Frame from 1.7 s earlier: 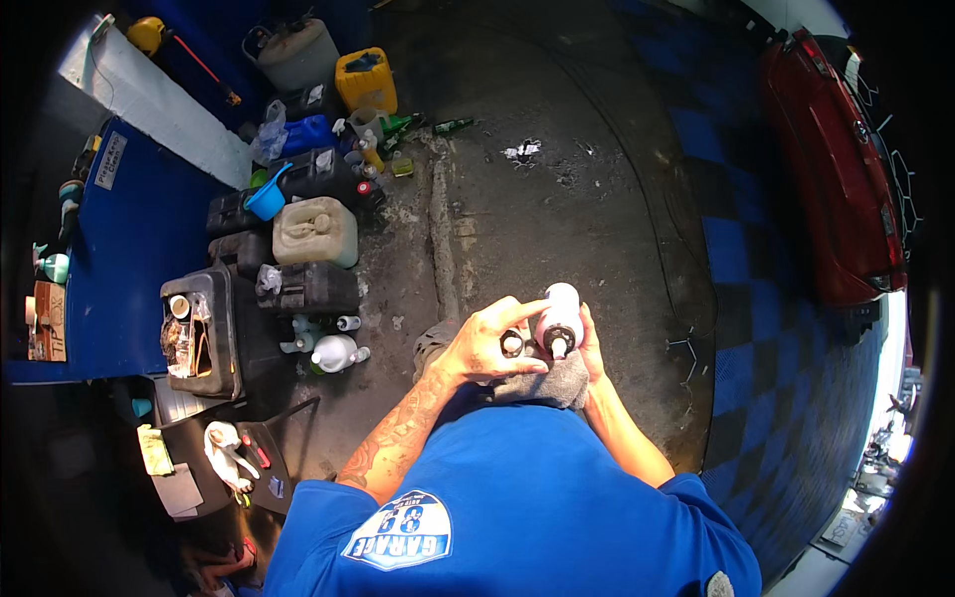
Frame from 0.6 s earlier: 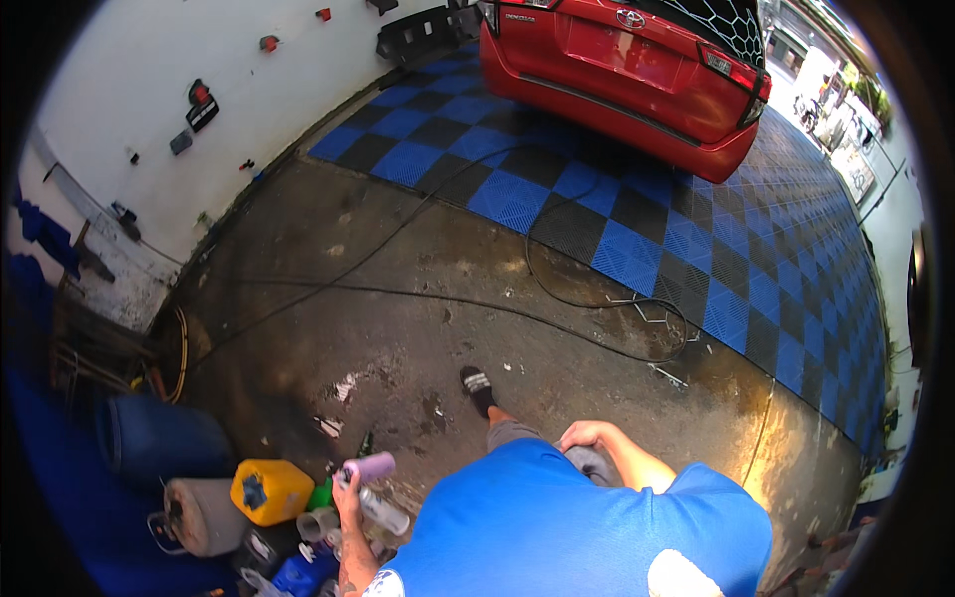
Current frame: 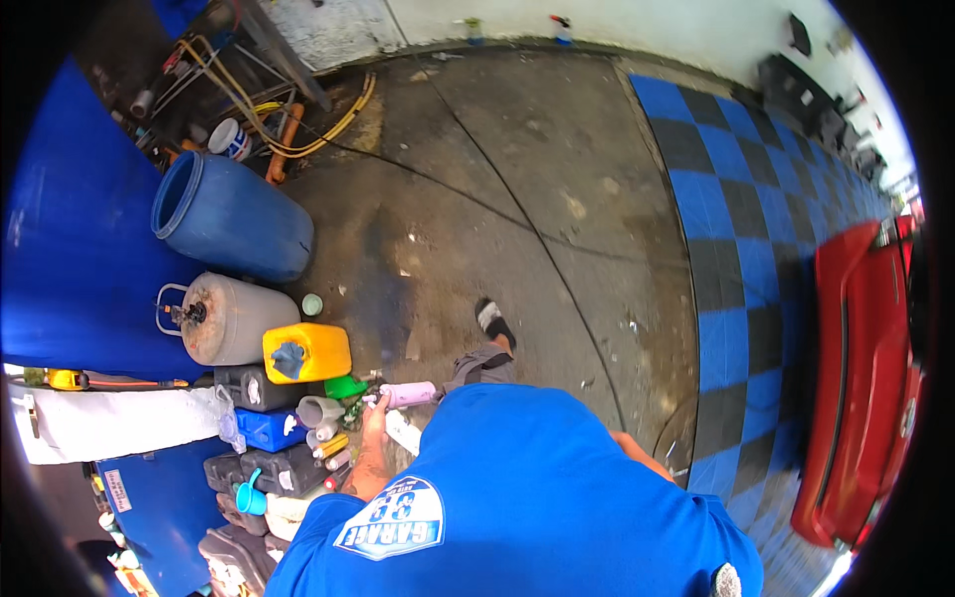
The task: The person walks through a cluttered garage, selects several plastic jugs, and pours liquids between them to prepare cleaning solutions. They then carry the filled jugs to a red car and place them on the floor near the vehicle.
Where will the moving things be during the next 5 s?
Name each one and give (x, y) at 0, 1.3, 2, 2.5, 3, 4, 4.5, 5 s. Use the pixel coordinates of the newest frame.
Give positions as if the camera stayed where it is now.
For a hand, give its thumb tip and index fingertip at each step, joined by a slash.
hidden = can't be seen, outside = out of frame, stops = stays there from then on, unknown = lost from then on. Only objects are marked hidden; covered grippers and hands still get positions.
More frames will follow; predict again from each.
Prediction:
pink squeeze bottle: (407, 394) (241, 114) (170, 134) (150, 164) (134, 185) (108, 225) (92, 240) (91, 246)
white squeeze bottle: (403, 431) (239, 131) (170, 142) (150, 173) (133, 192) (109, 230) (94, 240) (96, 255)
grey cloth: hidden (384, 100) (290, 112) (247, 122) (206, 149) hidden hidden hidden
left hand: (375, 395)/(376, 396) (236, 116)/(232, 123) (167, 138)/(163, 146) (146, 169)/(145, 177) (132, 186)/(132, 194) (107, 224)/(108, 232) (92, 237)/(92, 245) (94, 267)/(97, 265)
right hand: (571, 430)/(573, 434) (366, 100)/(368, 108) (281, 122)/(284, 126) (237, 134)/(241, 134) (195, 168)/(199, 170) (163, 185)/(165, 186) (97, 232)/(95, 242) (87, 248)/(95, 252)

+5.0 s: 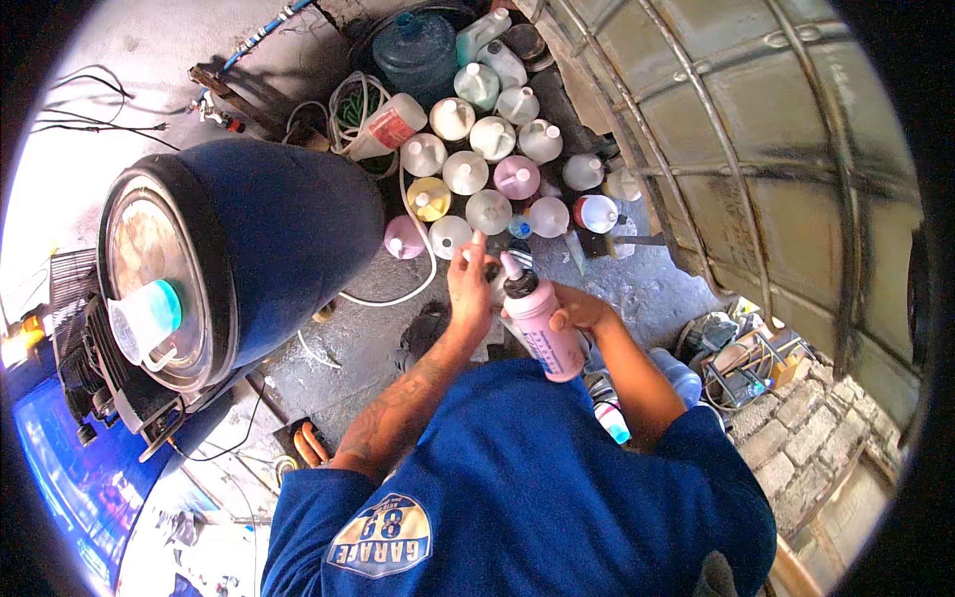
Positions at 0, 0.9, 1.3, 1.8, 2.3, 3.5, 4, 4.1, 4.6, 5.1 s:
pink squeeze bottle: (543, 328) (499, 400) (498, 388) (522, 397) (539, 377) (539, 256) (526, 248) (524, 247) (508, 276) (508, 276)
white squeeze bottle: (489, 291) (500, 349) (501, 344) (530, 351) (534, 333) (499, 268) (501, 256) (497, 255) (490, 241) (469, 252)
black nozzle cap: hidden (505, 336) (508, 322) (532, 337) (535, 313) (500, 268) (503, 256) (498, 255) (464, 208) (444, 235)
white gallon jug with blue label: (424, 155) (417, 153) (394, 168) (426, 155) stops
left hand: (469, 238)/(483, 243) (411, 141)/(410, 131) (362, 146)/(362, 151) (416, 150)/(414, 146) (546, 329)/(550, 308) (505, 276)/(508, 259) (505, 265)/(507, 247) (504, 266)/(505, 247) (474, 216)/(482, 210) (454, 230)/(450, 232)
right hand: (563, 321)/(508, 303) (501, 386)/(505, 362) (502, 388)/(505, 354) (522, 390)/(539, 349) (549, 374)/(534, 345) (535, 269)/(543, 245) (530, 258)/(533, 232) (535, 261)/(537, 235) (518, 241)/(513, 226) (467, 265)/(458, 241)

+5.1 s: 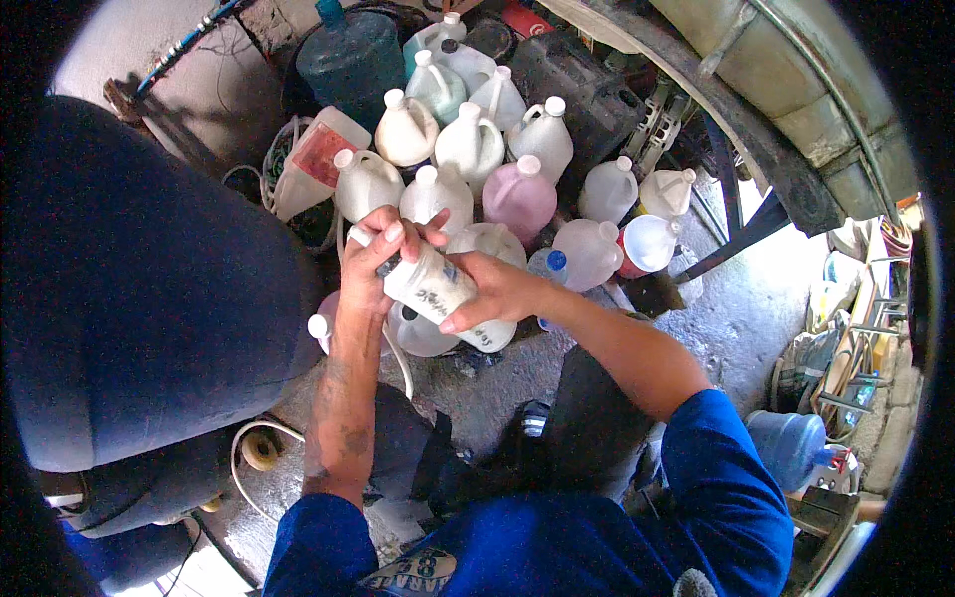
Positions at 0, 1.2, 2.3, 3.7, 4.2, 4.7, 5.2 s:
white squeeze bottle: (446, 296) (431, 230) (396, 354) (366, 385) (384, 297) (465, 288) (491, 302)
black nozzle cap: (375, 249) (317, 213) hidden hidden hidden hidden hidden
gallon jug of pale green liquid: (470, 146) (470, 146) (470, 145) (489, 137) (447, 50) (627, 262) (639, 322)
left hand: (394, 230)/(391, 248) (350, 185)/(336, 191) (421, 369)/(394, 323) (362, 397)/(354, 348) (416, 309)/(374, 274) (479, 316)/(445, 265) (503, 337)/(483, 284)
right hand: (449, 332)/(423, 287) (439, 270)/(452, 200) (460, 110)/(478, 104) (491, 103)/(495, 111) outside (529, 282)/(521, 245) (537, 309)/(544, 283)

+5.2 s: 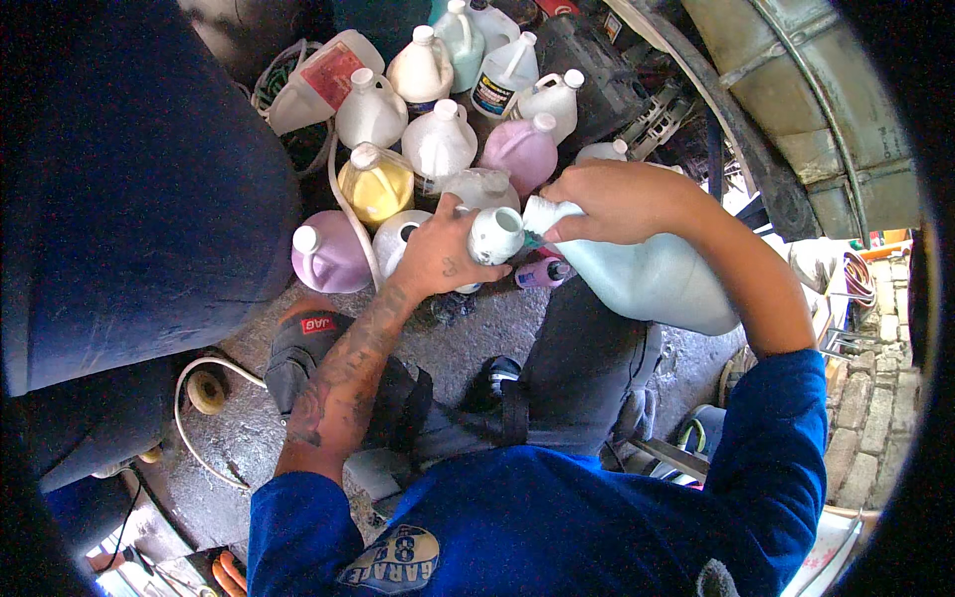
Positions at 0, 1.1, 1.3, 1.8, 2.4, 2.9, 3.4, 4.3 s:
white squeeze bottle: (492, 239) (514, 257) (512, 260) (515, 260) (518, 247) (495, 239) (497, 248) (512, 258)
gallon jug of pale green liquid: (649, 269) (666, 279) (662, 281) (664, 281) (665, 279) (646, 281) (646, 289) (646, 296)
left hand: (501, 275)/(486, 221) (509, 291)/(516, 238) (505, 290)/(512, 239) (504, 290)/(514, 242) (511, 279)/(519, 229) (495, 272)/(495, 222) (489, 279)/(496, 230) (502, 284)/(511, 240)
right hand: (557, 241)/(561, 220) (559, 266)/(580, 257) (556, 270)/(580, 261) (558, 273)/(581, 269) (558, 256)/(578, 259) (538, 240)/(555, 236) (541, 259)/(557, 250) (545, 262)/(569, 264)

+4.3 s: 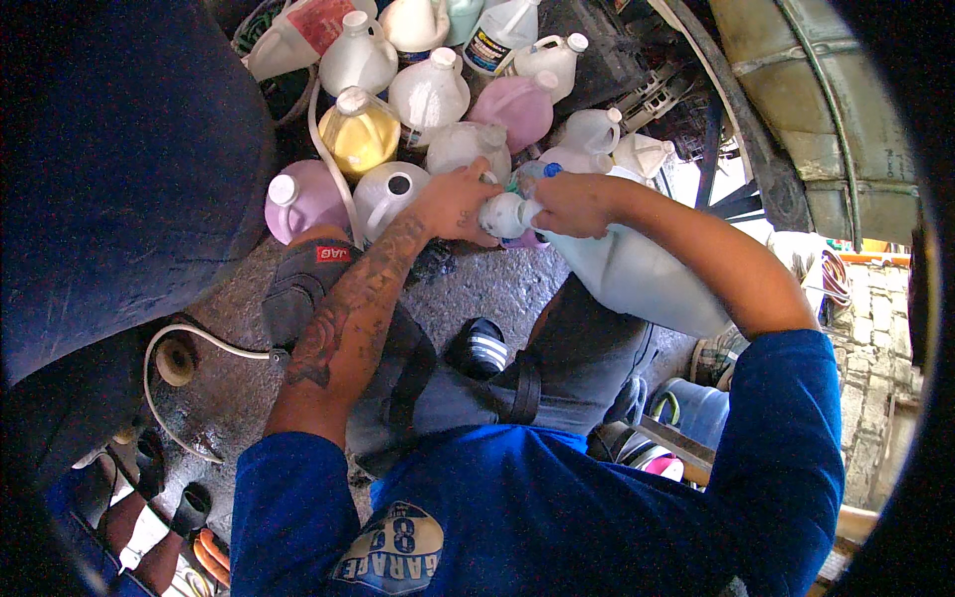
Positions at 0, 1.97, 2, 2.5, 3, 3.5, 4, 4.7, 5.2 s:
white squeeze bottle: (501, 216) (497, 218) (502, 218) (502, 196) (498, 194) (494, 204) stops
gallon jug of pale green liquid: (642, 266) (632, 268) (635, 268) (640, 255) (627, 243) (619, 255) stops
right hand: (540, 222)/(563, 226) (536, 227)/(549, 225) (536, 226)/(551, 226) (532, 201)/(544, 195) (529, 203)/(544, 185) (527, 222)/(537, 201) stops

